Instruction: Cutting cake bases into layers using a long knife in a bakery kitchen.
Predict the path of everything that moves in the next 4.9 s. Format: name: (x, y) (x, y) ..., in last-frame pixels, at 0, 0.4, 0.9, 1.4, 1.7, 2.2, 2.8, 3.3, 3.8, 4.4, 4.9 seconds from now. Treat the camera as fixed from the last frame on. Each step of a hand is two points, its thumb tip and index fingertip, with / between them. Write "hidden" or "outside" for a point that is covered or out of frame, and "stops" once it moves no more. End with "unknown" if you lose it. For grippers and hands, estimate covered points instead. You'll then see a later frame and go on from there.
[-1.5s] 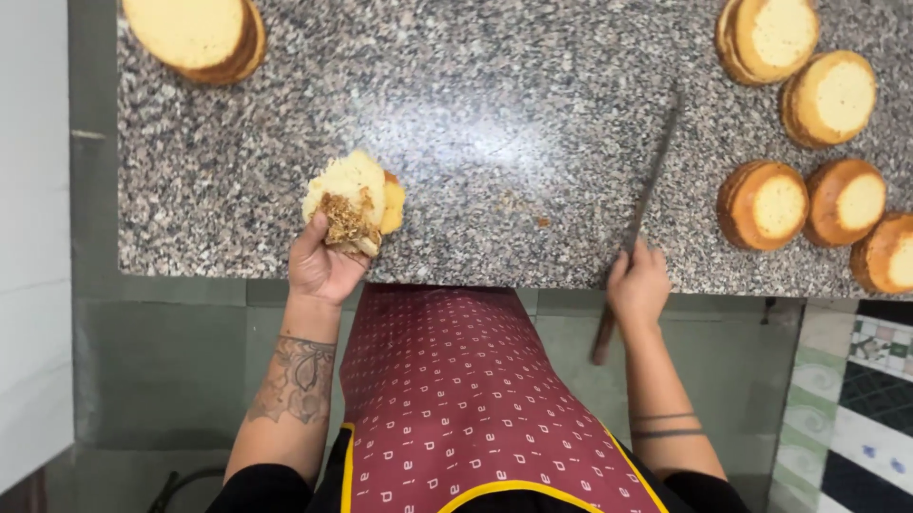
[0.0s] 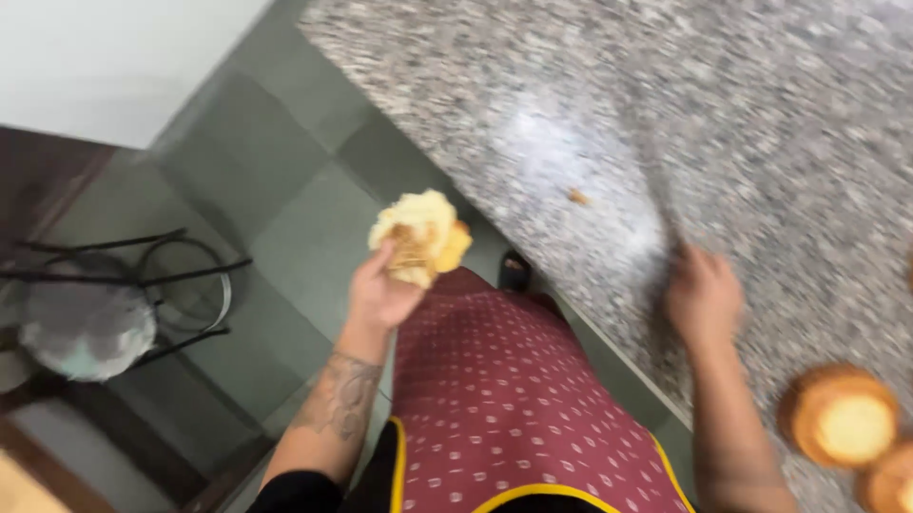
handful of sponge cake trimmings: (419, 238) (399, 229) (261, 242) (249, 242) (272, 237) (329, 187) (290, 189) (277, 175) (267, 187) (270, 196) (265, 191)
long knife with wooden handle: (671, 228) (598, 243) (464, 116) outside (403, 3) (446, 95) (528, 201) (454, 171) (504, 153) stops
small clump of brown cake crumbs: (576, 197) (576, 197) (477, 118) (475, 97) (437, 66) (456, 91) (456, 91) (470, 129) (438, 122) (456, 131) hidden
left hand: (383, 237)/(410, 208) (369, 228)/(398, 207) (232, 248)/(262, 222) (213, 249)/(243, 223) (238, 245)/(261, 226) (294, 191)/(321, 171) (264, 194)/(291, 172) (248, 174)/(278, 154) (238, 186)/(268, 169) (240, 196)/(266, 178) (234, 190)/(265, 173)
right hand: (681, 269)/(679, 251) (593, 290)/(612, 268) (524, 178)/(529, 157) outside (504, 45)/(482, 36) (516, 145)/(507, 133) (565, 249)/(576, 235) (511, 226)/(521, 204) (456, 146)/(475, 112) (469, 121)/(478, 98) (475, 162)/(465, 148)

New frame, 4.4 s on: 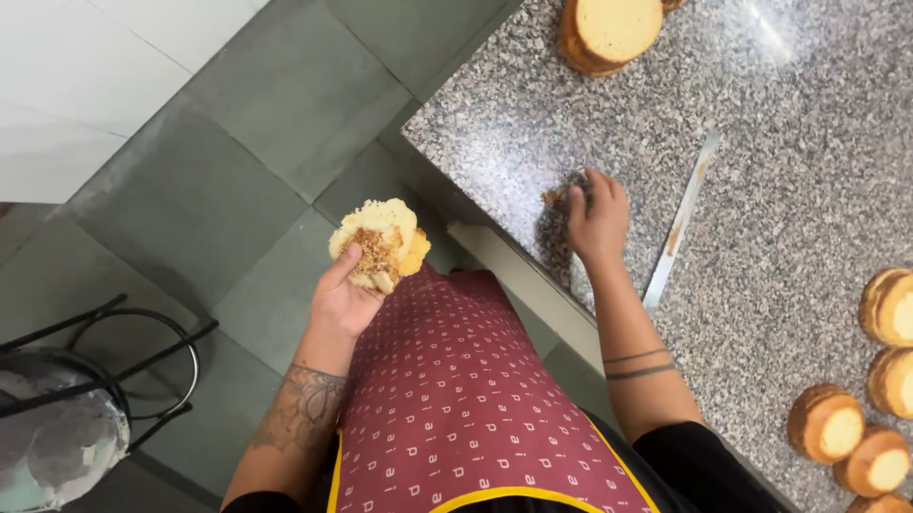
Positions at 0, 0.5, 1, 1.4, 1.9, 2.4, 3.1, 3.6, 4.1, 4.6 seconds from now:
handful of sponge cake trimmings: (379, 245) (376, 240) (372, 209) (373, 164) (397, 58) (431, 46) (495, 250) (539, 379) (466, 393) (510, 337)
small clump of brown cake crumbs: (553, 195) hidden hidden hidden (593, 88) (503, 120) hidden hidden hidden hidden
left hand: (355, 246)/(371, 225) (351, 240)/(372, 220) (346, 206)/(367, 189) (348, 156)/(370, 148) (376, 45)/(391, 42) (413, 32)/(425, 39) (493, 250)/(496, 242) (533, 381)/(535, 367) (461, 394)/(468, 383) (504, 332)/(514, 321)
right hand: (572, 191)/(584, 172) (570, 226)/(562, 212) (614, 238)/(604, 217) (626, 237)/(620, 221) (607, 87)/(605, 68) (521, 106)/(512, 108) (538, 246)/(533, 234) (591, 409)/(595, 403) outside (520, 436)/(521, 441)

